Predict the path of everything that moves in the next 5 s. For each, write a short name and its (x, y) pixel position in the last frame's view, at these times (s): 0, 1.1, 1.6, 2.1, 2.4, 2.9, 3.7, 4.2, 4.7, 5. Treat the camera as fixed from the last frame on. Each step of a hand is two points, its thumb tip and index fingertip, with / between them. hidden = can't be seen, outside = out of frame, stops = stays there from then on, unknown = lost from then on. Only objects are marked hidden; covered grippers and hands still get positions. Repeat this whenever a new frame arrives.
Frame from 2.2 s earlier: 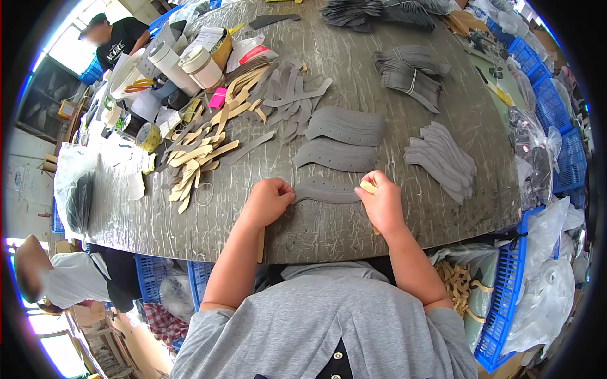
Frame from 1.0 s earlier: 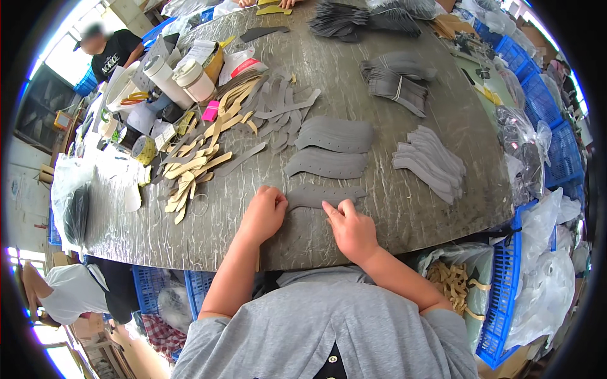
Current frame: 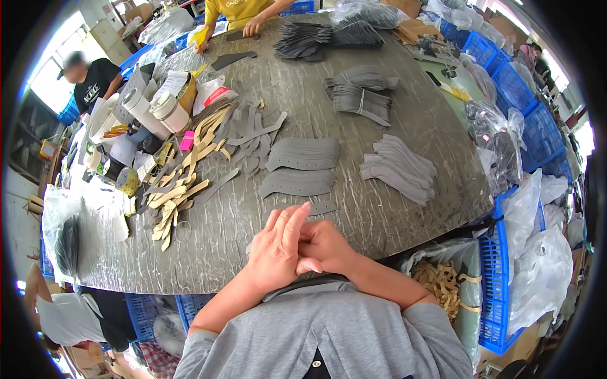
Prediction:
stack of gray perforated pieces: (299, 182) (299, 182) (299, 182) (299, 182) (299, 182) (299, 182) (299, 182) (299, 182) (304, 181) (308, 203)
gray perforated piece: (313, 208) (313, 208) (313, 208) (313, 208) (313, 208) (313, 208) (313, 208) (295, 208) hidden hidden
gray curved strip: (252, 247) (290, 220) (300, 210) (299, 207) (301, 209) (300, 210) (301, 212) (296, 210) hidden hidden
tan backing paper strip: hidden (324, 220) (358, 200) (343, 195) (341, 197) (339, 199) (339, 202) (364, 210) (419, 198) hidden
left hand: (326, 275)/(305, 204) (283, 227)/(282, 223) (261, 216)/(259, 218) (267, 211)/(267, 212) (269, 213)/(267, 213) (270, 214)/(267, 214) (270, 213)/(267, 212) (274, 213)/(272, 212) (286, 194)/(282, 176) (296, 231)/(293, 207)
right hand: (290, 247)/(287, 246) (332, 212)/(320, 208) (348, 192)/(343, 200) (329, 202)/(335, 200) (331, 202)/(335, 197) (331, 204)/(337, 199) (332, 205)/(342, 199) (317, 210)/(318, 198) (380, 182)/(382, 176) (421, 253)/(421, 258)

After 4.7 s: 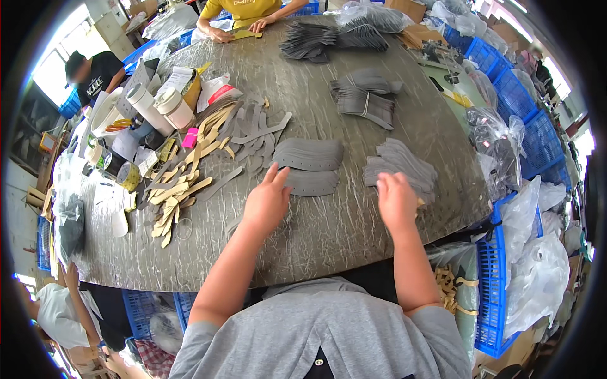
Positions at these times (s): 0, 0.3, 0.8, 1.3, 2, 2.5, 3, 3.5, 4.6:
stack of gray perforated pieces: (307, 182) (310, 204) (300, 204) stops
gray curved strip: hidden (237, 251) (268, 241) (253, 251) (301, 227) (301, 228) (306, 226) (304, 222) (300, 228)
gray curved strip: hidden hidden hidden hidden hidden (330, 248) (353, 239) (366, 268) (352, 274)
tan backing paper strip: hidden hidden hidden hidden hidden (320, 213) (345, 216) (361, 258) (347, 245)
left hand: (288, 194)/(285, 176) (298, 232)/(295, 207) (341, 275)/(329, 206) (323, 283)/(305, 206) (280, 218)/(285, 221) (293, 240)/(293, 230) (275, 227)/(272, 220) (265, 216)/(264, 218) (270, 222)/(269, 222)
right hand: (382, 185)/(384, 179) (420, 255)/(420, 261) (322, 246)/(317, 239) (292, 251)/(289, 252) (325, 215)/(319, 212) (321, 218)/(322, 220) (365, 191)/(368, 194) (346, 225)/(343, 223) (332, 233)/(338, 230)

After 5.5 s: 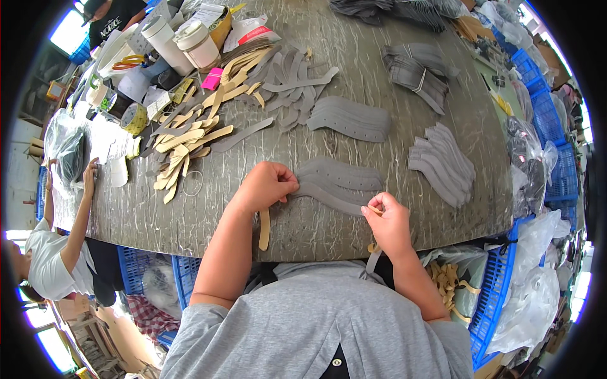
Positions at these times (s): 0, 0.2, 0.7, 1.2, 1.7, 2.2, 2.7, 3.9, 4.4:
gray curved strip: (331, 199) (330, 199) (331, 197) (358, 187) (367, 196) (339, 208) (344, 204) (323, 232) (320, 231)
gray curved strip: (374, 260) (371, 261) (372, 259) (395, 251) (409, 268) (360, 254) (372, 257) (359, 255) (360, 256)
tan backing paper strip: (375, 229) (372, 230) (373, 244) (404, 223) (407, 257) (359, 239) (368, 246) (358, 239) (354, 229)
left hand: (296, 187)/(293, 187) (296, 186)/(293, 188) (296, 185)/(292, 181) (305, 192)/(305, 172) (347, 185)/(341, 169) (338, 189)/(330, 177) (336, 209)/(334, 205) (334, 207)/(326, 202) (331, 198)/(327, 194)
right hand: (365, 208)/(371, 208) (363, 208)/(371, 208) (365, 206)/(374, 204) (401, 199)/(401, 196) (395, 218)/(395, 211) (344, 201)/(349, 199) (344, 203)/(347, 212) (337, 187)/(341, 205) (330, 213)/(339, 217)

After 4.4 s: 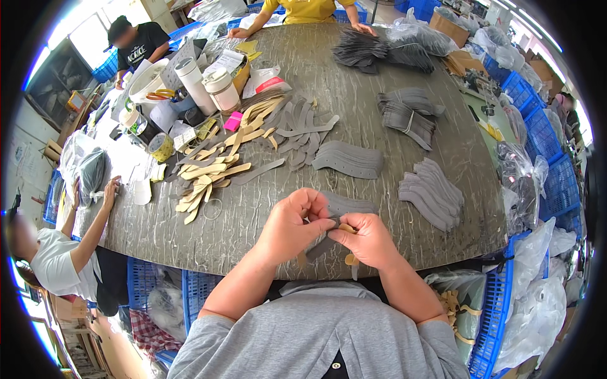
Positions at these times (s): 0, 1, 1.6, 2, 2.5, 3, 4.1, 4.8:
gray curved strip: (355, 269) hidden hidden (334, 243) (319, 258) (333, 267) (333, 237) (333, 238)
left hand: (329, 219)/(327, 216) (350, 241)/(347, 227) (325, 235)/(337, 208) (320, 248)/(346, 230) (321, 256)/(341, 228) (332, 239)/(341, 227) (297, 233)/(294, 235) (301, 233)/(296, 234)
right hand: (329, 233)/(336, 237) (372, 212)/(354, 206) (388, 208)/(382, 207) (351, 233)/(346, 232) (346, 238)/(346, 233) (353, 233)/(347, 235) (365, 241)/(371, 237) (365, 242)/(370, 240)

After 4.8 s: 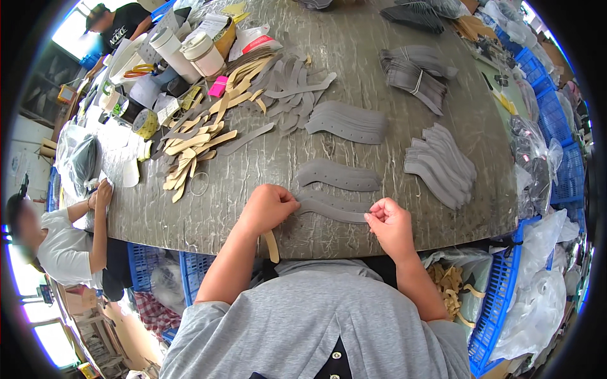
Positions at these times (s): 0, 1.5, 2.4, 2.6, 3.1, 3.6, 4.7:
gray curved strip: (331, 210) (321, 206) (316, 204) (324, 203) hidden hidden hidden
left hand: (295, 206)/(290, 207) (300, 207)/(295, 207) (299, 204)/(295, 203) (303, 208)/(302, 207) (341, 229)/(330, 182) (334, 225)/(327, 194) (326, 223)/(327, 212)
right hand: (366, 215)/(372, 213) (331, 231)/(329, 210) (323, 228)/(325, 201) (339, 209)/(340, 192) (348, 215)/(349, 211) (383, 196)/(389, 188) (338, 209)/(338, 218)

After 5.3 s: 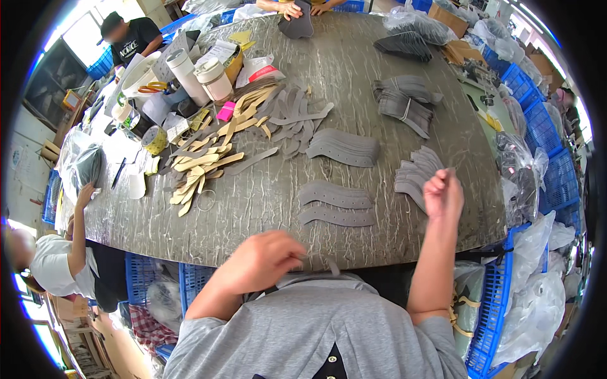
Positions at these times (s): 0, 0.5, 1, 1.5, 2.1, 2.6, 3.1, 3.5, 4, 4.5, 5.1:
gray curved strip: (327, 262) (290, 224) (333, 231) (333, 232) (334, 232) (334, 232) (337, 232) (325, 229) (320, 230) hidden hidden
left hand: (296, 260)/(297, 253) (245, 228)/(244, 227) (300, 230)/(296, 230) (302, 231)/(297, 229) (303, 231)/(298, 229) (304, 232)/(298, 230) (304, 231)/(298, 229) (298, 234)/(288, 233) (304, 240)/(297, 231) (307, 218)/(301, 195) (348, 288)/(345, 197)
right hand: (443, 166)/(438, 172) (324, 218)/(321, 215) (363, 225)/(365, 224) (363, 226)/(367, 223) (363, 227)/(367, 224) (364, 229)/(376, 225) (374, 234)/(377, 229) (325, 275)/(325, 236) (333, 248)/(333, 229) (409, 202)/(410, 197) (320, 238)/(318, 237)

